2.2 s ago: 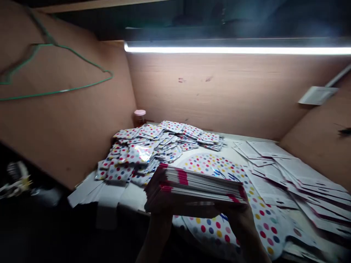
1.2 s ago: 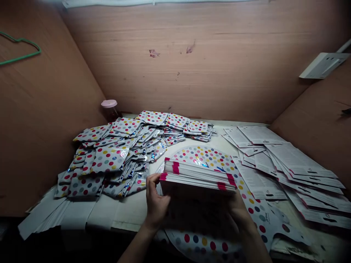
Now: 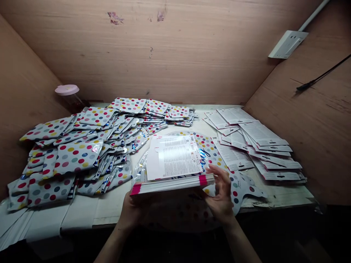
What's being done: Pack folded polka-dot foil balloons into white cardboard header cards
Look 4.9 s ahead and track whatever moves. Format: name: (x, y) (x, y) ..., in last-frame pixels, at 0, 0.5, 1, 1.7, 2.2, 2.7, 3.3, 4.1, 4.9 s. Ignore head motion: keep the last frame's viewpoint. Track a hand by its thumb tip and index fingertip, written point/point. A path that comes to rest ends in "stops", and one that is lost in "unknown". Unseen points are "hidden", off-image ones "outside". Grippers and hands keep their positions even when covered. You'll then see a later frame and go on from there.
small bunch of white header cards: (172, 190) (169, 183) (169, 189) (174, 198) (178, 198) (175, 196) (176, 187) (177, 192) (182, 192)
left hand: (156, 197)/(151, 189) (156, 192)/(125, 171) unknown
right hand: (200, 186)/(210, 169) (205, 181)/(201, 174) (201, 182)/(201, 179) (197, 186)/(191, 183) (197, 198)/(189, 183) (197, 187)/(193, 181) (202, 178)/(202, 181) (199, 183)/(199, 177) (225, 186)/(216, 188)

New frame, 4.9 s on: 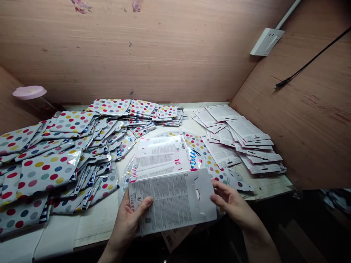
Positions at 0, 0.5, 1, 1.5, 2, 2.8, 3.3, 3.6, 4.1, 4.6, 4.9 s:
small bunch of white header cards: (171, 201) (168, 203) (165, 208) (163, 205) (158, 207) (166, 202) (159, 203) (162, 200) (167, 200) (168, 209) (168, 209)
left hand: (151, 197)/(142, 181) (151, 205)/(139, 190) (146, 205)/(134, 192) (146, 204)/(134, 190) (138, 205)/(124, 191) (143, 198)/(134, 185) (143, 207)/(129, 194) (146, 200)/(133, 187) (146, 196)/(134, 182) (146, 204)/(136, 187) (148, 203)/(137, 186)
right hand: (214, 190)/(206, 191) (204, 192)/(198, 185) (203, 197)/(197, 195) (200, 193)/(195, 192) (201, 194)/(202, 196) (202, 195)/(191, 194) (198, 183)/(197, 187) (198, 183)/(198, 187) (227, 207)/(225, 210) (208, 203)/(199, 202) (203, 198)/(199, 200)

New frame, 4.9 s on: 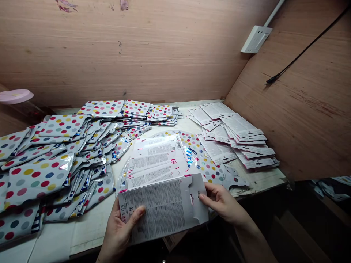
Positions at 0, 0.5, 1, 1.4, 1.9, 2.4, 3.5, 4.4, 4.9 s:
small bunch of white header cards: (164, 208) (167, 211) (172, 205) (167, 210) (206, 151) (194, 133) (194, 133) (192, 133) (191, 134)
left hand: (144, 204)/(133, 188) (148, 209)/(134, 192) (147, 200)/(137, 186) (145, 201)/(135, 185) (147, 201)/(142, 181) (172, 210)/(187, 199) (175, 221)/(180, 194) (174, 220)/(180, 196) (166, 206)/(176, 198)
right hand: (199, 196)/(196, 197) (202, 198)/(197, 193) (215, 184)/(213, 184) (236, 204)/(244, 214) (224, 158)/(224, 153) (206, 156)/(210, 151) (214, 142)/(216, 137) (211, 130)/(210, 127) (202, 123)/(203, 118)

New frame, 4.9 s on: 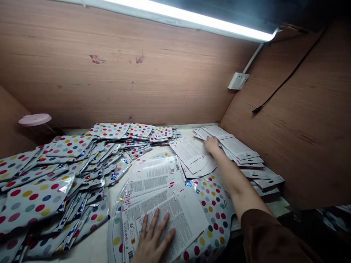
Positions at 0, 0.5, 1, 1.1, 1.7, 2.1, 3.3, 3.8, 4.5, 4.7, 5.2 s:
small bunch of white header cards: (166, 219) (166, 219) (165, 219) (161, 220) (158, 206) (161, 233) (156, 235) (154, 226) (158, 236) (157, 236) (161, 237)
left hand: (163, 238)/(175, 228) (161, 255)/(171, 229) (158, 249)/(146, 209) (149, 232)/(131, 205) (134, 218)/(124, 206) (138, 238)/(131, 220) (140, 245)/(131, 235) (137, 239)/(131, 226) (138, 243)/(131, 233) (139, 246)/(131, 238) (139, 244)/(132, 236)
right hand: (201, 145)/(201, 140) (202, 141)/(203, 138) (187, 214)/(195, 186) (184, 215)/(196, 186) (186, 204)/(191, 193) (191, 229)/(190, 219) (191, 218)/(196, 211) (202, 223)/(204, 232) (196, 220)/(189, 224) (191, 216)/(192, 223) (200, 219)/(192, 213)

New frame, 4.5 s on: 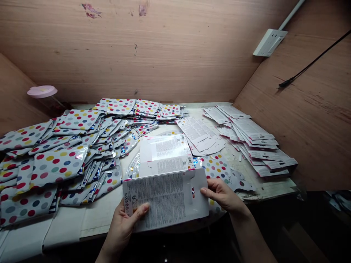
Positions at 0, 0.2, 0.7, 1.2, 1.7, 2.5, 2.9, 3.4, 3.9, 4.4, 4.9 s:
small bunch of white header cards: (166, 199) (165, 199) (168, 201) (165, 193) (170, 196) (175, 193) (204, 134) stops
small bunch of white header cards: (166, 166) (166, 166) (166, 166) (166, 166) (166, 166) (166, 166) (166, 166) (161, 172) (161, 154) (159, 156) (169, 174)
left hand: (148, 203)/(141, 196) (149, 205)/(141, 199) (148, 204)/(142, 198) (144, 197)/(141, 187) (151, 199)/(147, 190) (154, 195)/(148, 184) (157, 181)/(130, 171) (144, 177)/(130, 165) (153, 169)/(161, 165) (154, 169)/(161, 163) (151, 185)/(142, 175)
right hand: (202, 190)/(194, 192) (197, 187)/(197, 192) (206, 189)/(197, 185) (216, 185)/(213, 185) (203, 185)/(199, 182) (208, 190)/(200, 180) (211, 135)/(216, 134) (176, 160)/(170, 152) (163, 151)/(162, 139) (162, 152)/(163, 140) (188, 168)/(189, 159)

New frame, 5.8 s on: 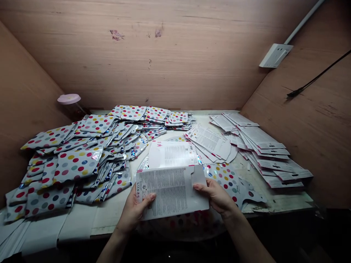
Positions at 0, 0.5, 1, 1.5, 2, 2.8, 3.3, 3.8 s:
small bunch of white header cards: (172, 191) (174, 193) (167, 188) (165, 186) (163, 188) (161, 197) (172, 195) (173, 192)
left hand: (155, 192)/(150, 181) (154, 192)/(149, 177) (153, 194)/(145, 182) (151, 190)/(142, 180) (147, 193)/(139, 180) (150, 213)/(139, 198) (150, 198)/(144, 187) (148, 196)/(143, 185)
right hand: (196, 185)/(191, 180) (198, 187)/(189, 182) (193, 176)/(198, 176) (201, 179)/(201, 184) (189, 176)/(186, 173) (186, 181)/(188, 175) (205, 170)/(190, 176) (195, 190)/(191, 174)

